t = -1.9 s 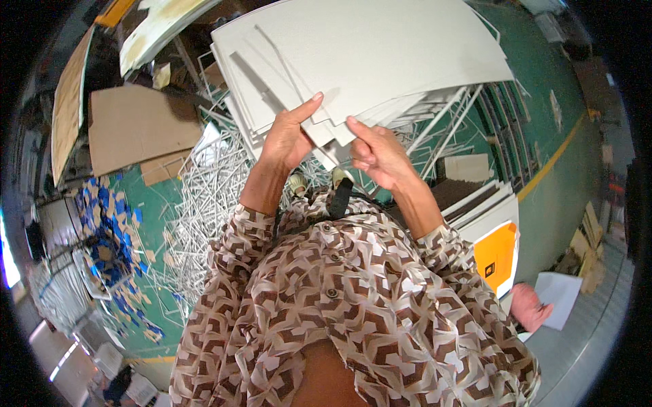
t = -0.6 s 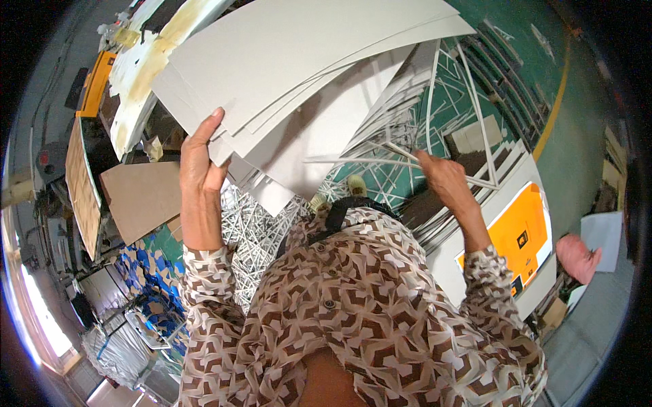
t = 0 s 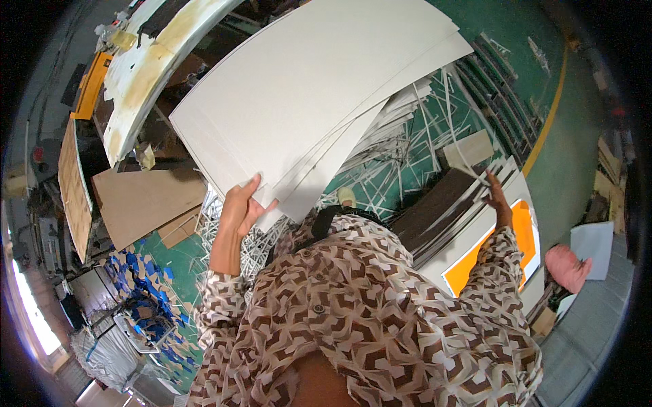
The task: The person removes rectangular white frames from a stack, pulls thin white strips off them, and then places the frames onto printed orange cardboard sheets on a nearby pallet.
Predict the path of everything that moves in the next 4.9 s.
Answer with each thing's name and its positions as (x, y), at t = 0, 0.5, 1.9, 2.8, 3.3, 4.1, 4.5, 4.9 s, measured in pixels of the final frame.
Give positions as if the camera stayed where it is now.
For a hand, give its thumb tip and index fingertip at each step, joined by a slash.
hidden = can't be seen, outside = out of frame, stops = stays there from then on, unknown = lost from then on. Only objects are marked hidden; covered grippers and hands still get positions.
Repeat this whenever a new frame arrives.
bunch of grey-white cardboard sheets: (311, 104) (315, 104) (287, 180) (254, 194) (262, 190) (230, 247) (241, 240) (273, 170)
small bunch of white trim strips: hidden (425, 104) (476, 96) hidden hidden hidden hidden hidden
thin white cardboard strip: hidden hidden hidden (397, 31) hidden hidden hidden (504, 63)
left hand: (259, 172)/(267, 178) (248, 181)/(268, 171) (183, 272)/(184, 261) (178, 263)/(182, 251) (183, 272)/(184, 259) (193, 300)/(192, 286) (195, 304)/(194, 290) (190, 256)/(189, 248)
right hand: (489, 194)/(490, 179) (429, 123)/(441, 107) (507, 86)/(509, 86) (390, 107)/(394, 89) (356, 75)/(375, 71) (373, 60)/(363, 50) (361, 35)/(362, 30) (507, 87)/(509, 89)

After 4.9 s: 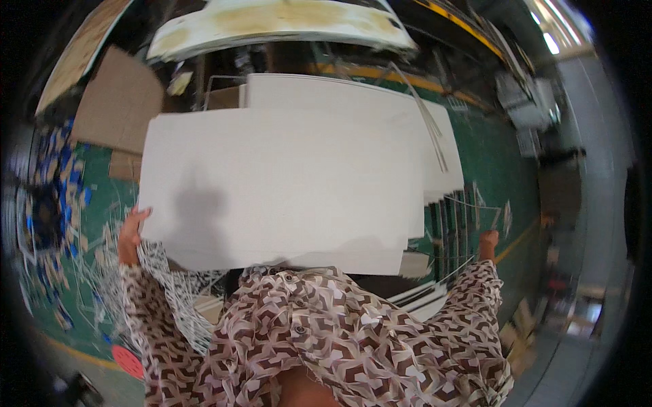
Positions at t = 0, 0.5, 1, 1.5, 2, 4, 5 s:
bunch of grey-white cardboard sheets: (280, 188) (285, 190) (286, 196) (290, 192) (288, 193) (268, 242) (277, 189)
thin white cardboard strip: (491, 210) (496, 182) hidden hidden hidden hidden hidden
bent white cardboard strips: (426, 117) (426, 117) (423, 92) (462, 63) (402, 96) hidden hidden
left hand: (147, 209)/(149, 200) (153, 206)/(156, 198) (154, 205)/(158, 197) (154, 201)/(157, 193) (156, 201)/(161, 192) (145, 244)/(140, 241) (151, 186)/(164, 184)
right hand: (483, 227)/(484, 229) (484, 193)/(481, 192) (428, 118)/(434, 111) (460, 104)/(462, 105) (410, 128)/(412, 120) unknown

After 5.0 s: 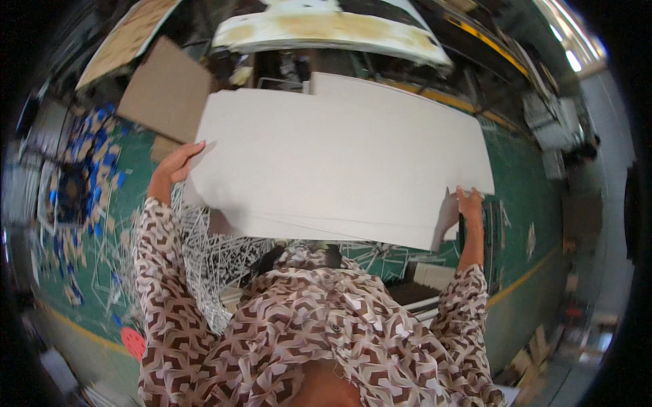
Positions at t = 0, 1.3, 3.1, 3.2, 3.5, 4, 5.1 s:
bunch of grey-white cardboard sheets: (321, 168) (401, 112) (378, 135) (380, 138) (395, 156) (403, 226) (413, 280)
left hand: (204, 143)/(215, 146) (267, 81)/(253, 69) (269, 117)/(276, 124) (270, 124)/(275, 130) (290, 161)/(295, 164) (326, 261)/(336, 257) (395, 236)/(383, 230)
right hand: (455, 188)/(467, 189) (495, 154)/(492, 147) (342, 181)/(338, 162) (343, 184)/(341, 165) (365, 214)/(367, 196) (393, 285)/(391, 271) (413, 326)/(411, 322)

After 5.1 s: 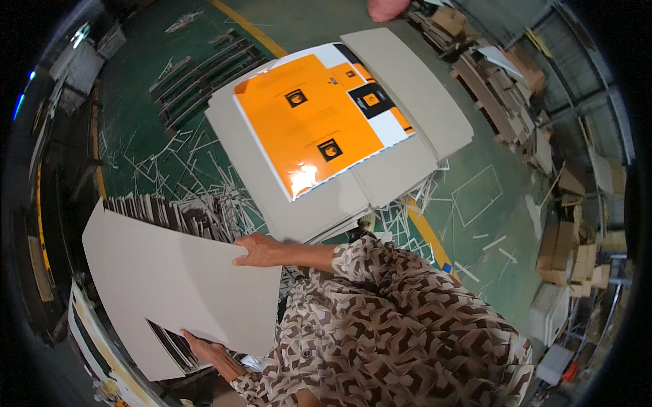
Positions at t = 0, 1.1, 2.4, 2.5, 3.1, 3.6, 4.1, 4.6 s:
bunch of grey-white cardboard sheets: (199, 285) (425, 84) (418, 94) (418, 94) (419, 98) (422, 99) (418, 90) (418, 90)
left hand: (182, 328)/(189, 324) (403, 96)/(407, 108) (406, 112)/(397, 119) (405, 110)/(397, 119) (409, 111)/(402, 117) (412, 102)/(393, 105) (417, 111)/(398, 112) (476, 149)/(479, 141)
right hand: (235, 262)/(240, 247) (466, 110)/(464, 111) (462, 123)/(465, 123) (462, 122)/(463, 121) (454, 108)/(455, 109) (451, 109)/(449, 113) (454, 112)/(452, 117) (447, 116)/(448, 103)

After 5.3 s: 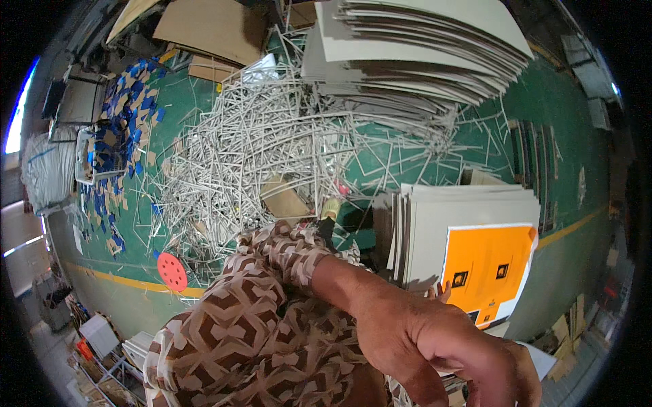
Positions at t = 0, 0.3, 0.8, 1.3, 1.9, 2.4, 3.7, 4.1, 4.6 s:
left hand: outside outside (460, 239)/(508, 246) (339, 12)/(345, 14) outside/(353, 1) outside outside (357, 10)/(358, 14) (366, 3)/(367, 6)
right hand: (433, 288)/(447, 282) (438, 255)/(452, 247) (445, 176)/(454, 168) (392, 32)/(394, 28) outside/(380, 2) (403, 7)/(402, 7) (404, 3)/(405, 3) outside outside

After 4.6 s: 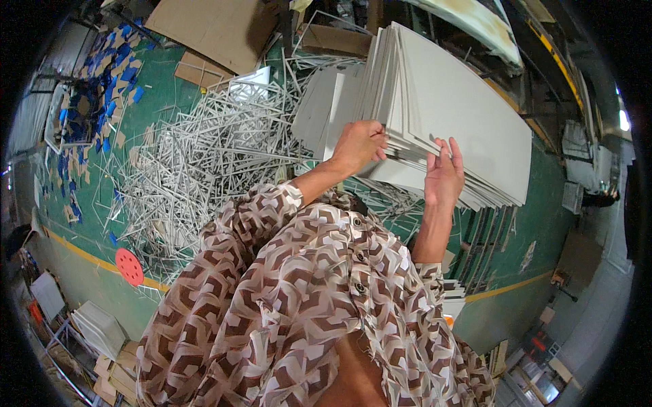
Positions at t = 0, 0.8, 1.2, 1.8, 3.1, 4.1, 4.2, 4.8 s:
bunch of rectangular white cardboard frames: (413, 144) (427, 125) (410, 127) (432, 109) (488, 128) (489, 102) (476, 90) (203, 107)
left hand: (386, 140)/(384, 142) (375, 117)/(374, 118) (390, 126)/(385, 129) (387, 147)/(382, 149) (454, 140)/(452, 139) (442, 108)/(441, 106) (411, 100)/(411, 97) (196, 203)/(196, 197)
right hand: (445, 150)/(450, 140) (455, 141)/(459, 129) (447, 143)/(448, 131) (458, 146)/(458, 134) (516, 160)/(519, 158) (540, 113)/(542, 99) (530, 111)/(532, 94) (237, 159)/(228, 125)

